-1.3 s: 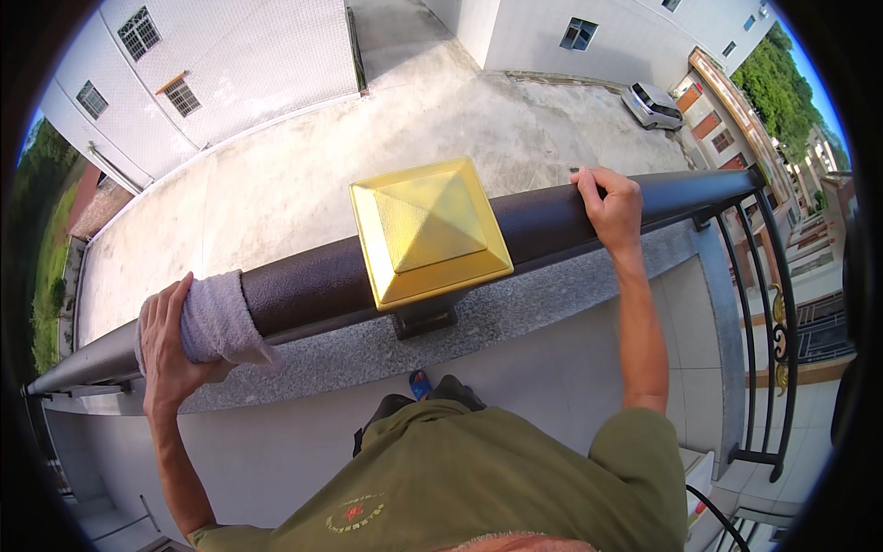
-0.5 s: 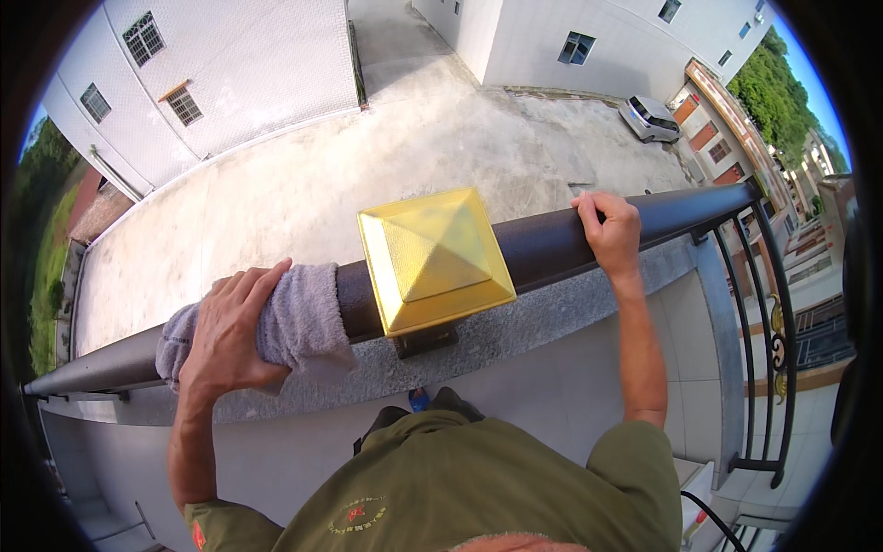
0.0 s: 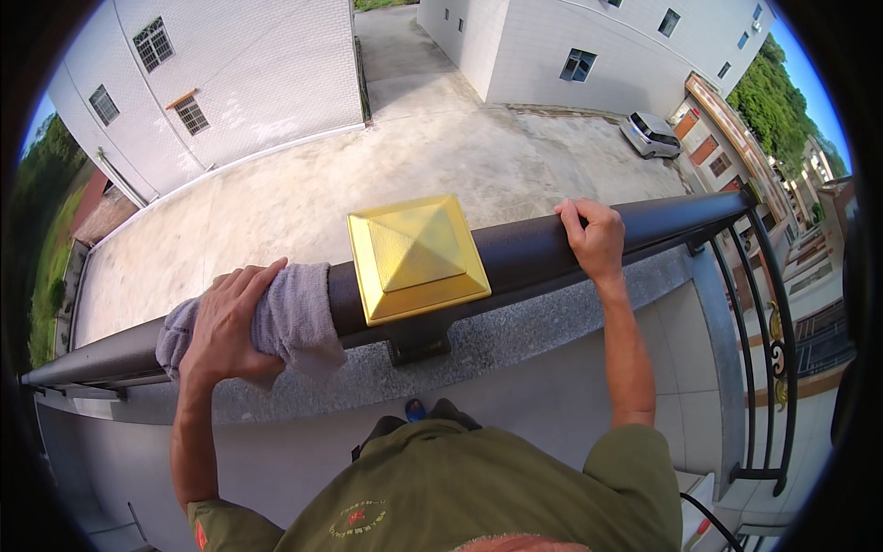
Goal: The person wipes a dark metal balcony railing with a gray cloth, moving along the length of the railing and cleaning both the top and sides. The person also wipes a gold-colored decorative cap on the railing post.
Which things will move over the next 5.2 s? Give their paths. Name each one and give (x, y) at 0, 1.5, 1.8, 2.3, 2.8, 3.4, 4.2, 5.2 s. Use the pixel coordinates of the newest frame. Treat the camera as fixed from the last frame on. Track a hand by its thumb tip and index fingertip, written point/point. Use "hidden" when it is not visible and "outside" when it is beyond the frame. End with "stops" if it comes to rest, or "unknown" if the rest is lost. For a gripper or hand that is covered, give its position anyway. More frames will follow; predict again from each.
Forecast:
gray cloth: (279, 317) (282, 306) (187, 343) (255, 317) (226, 349) (188, 337) (114, 370) (247, 322)
left hand: (275, 357)/(283, 263) (280, 349)/(267, 259) (196, 374)/(174, 292) (346, 320)/(333, 238) (335, 342)/(304, 310) outside (384, 544)/(381, 542) (363, 518)/(358, 514)
right hand: (565, 202)/(569, 215) (565, 197)/(564, 203) (564, 195)/(563, 201) (575, 183)/(571, 185) (310, 377)/(257, 349) (184, 341)/(159, 289) (113, 369)/(114, 342) (281, 306)/(228, 276)

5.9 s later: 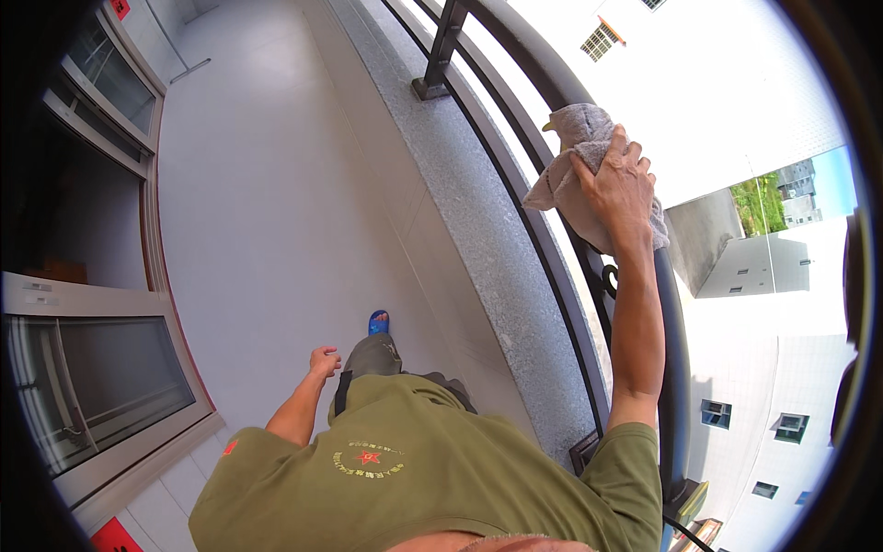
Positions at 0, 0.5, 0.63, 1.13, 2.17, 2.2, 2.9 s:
gray cloth: (586, 172) (500, 55) (487, 35) outside (499, 49) (510, 56) (545, 92)
left hand: (339, 357)/(336, 348) (308, 301)/(305, 296) (320, 293)/(319, 287) (292, 214)/(290, 212) outside outside unknown
right hand: (578, 157)/(620, 129) (490, 36)/(524, 22) (473, 16)/(504, 4) outside (487, 52)/(519, 20) (500, 65)/(533, 31) (539, 72)/(574, 72)

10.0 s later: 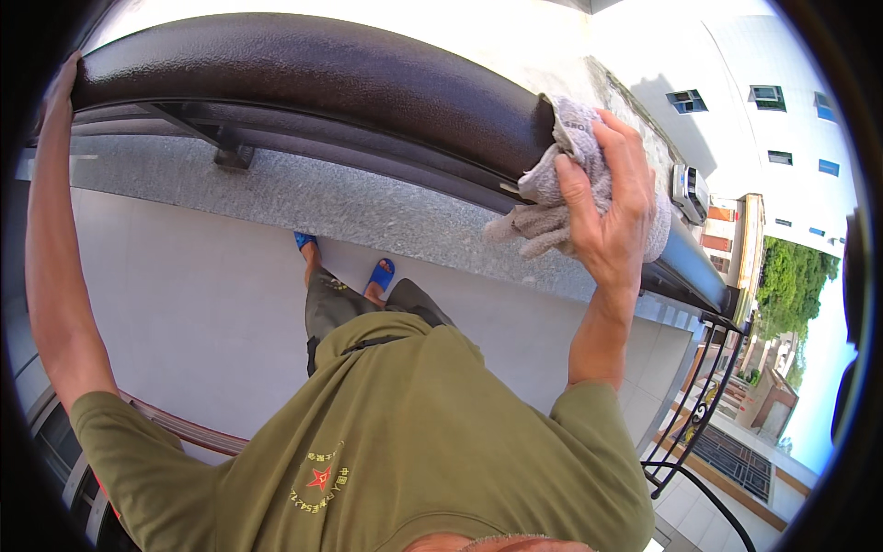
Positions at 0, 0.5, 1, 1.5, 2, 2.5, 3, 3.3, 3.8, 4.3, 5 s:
gray cloth: (568, 182) (586, 189) (649, 240) (639, 227) (638, 263) (618, 255) (649, 279) (654, 284) (649, 268) (664, 281) (646, 272)
right hand: (551, 160)/(578, 126) (628, 197)/(634, 166) (655, 207)/(658, 187) (662, 232)/(668, 206) (667, 280)/(665, 275) (611, 249)/(630, 244) (646, 272)/(662, 269) (670, 269)/(680, 260) (653, 242)/(659, 230) (673, 276)/(686, 273) (663, 268)/(658, 261)

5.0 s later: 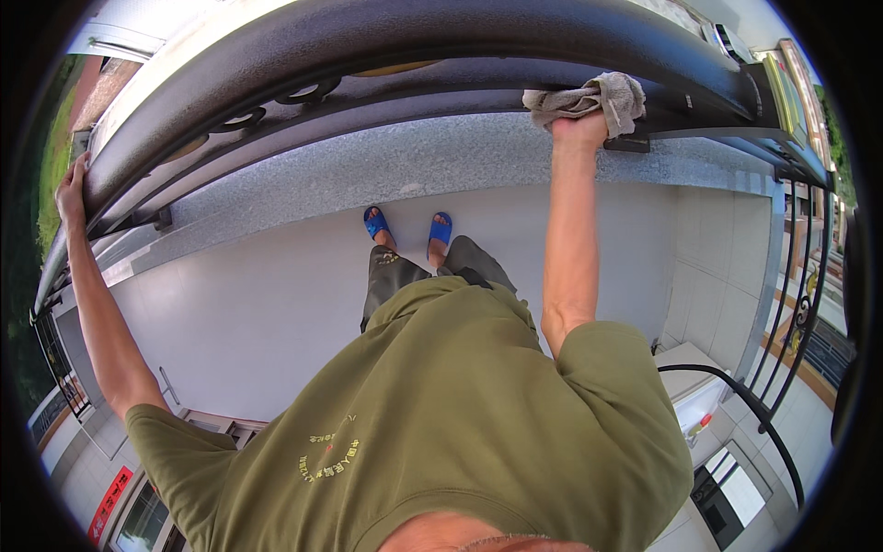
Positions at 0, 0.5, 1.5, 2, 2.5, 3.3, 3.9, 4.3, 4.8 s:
gray cloth: (590, 102) (353, 131) (498, 124) (357, 141) (611, 132) (600, 132) (586, 130) (510, 128) (292, 190)
right hand: (613, 83)/(602, 78) (389, 89)/(373, 82) (527, 93)/(505, 81) (338, 130)/(328, 120) (623, 114)/(620, 111) (620, 129)/(624, 103) (615, 113)/(604, 98) (524, 116)/(519, 98) (321, 161)/(316, 161)

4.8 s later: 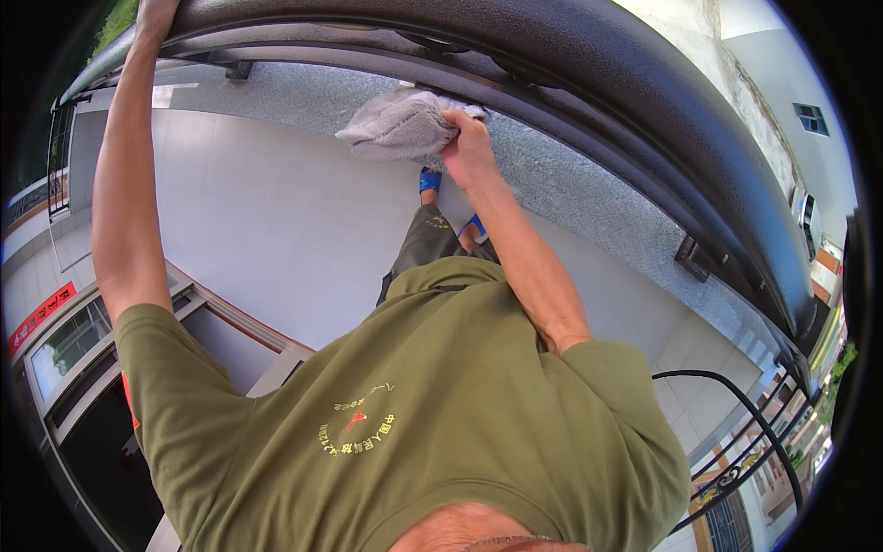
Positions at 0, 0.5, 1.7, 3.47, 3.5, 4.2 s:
gray cloth: (403, 124) (531, 141) (328, 70) (355, 76) (366, 79) (237, 49)
left hand: outside outside outside (128, 17)/(140, 8) stops
right hand: (450, 115)/(443, 112) (540, 137)/(557, 116) (327, 66)/(338, 39) (372, 79)/(363, 52) (382, 88)/(376, 58) (255, 74)/(246, 47)

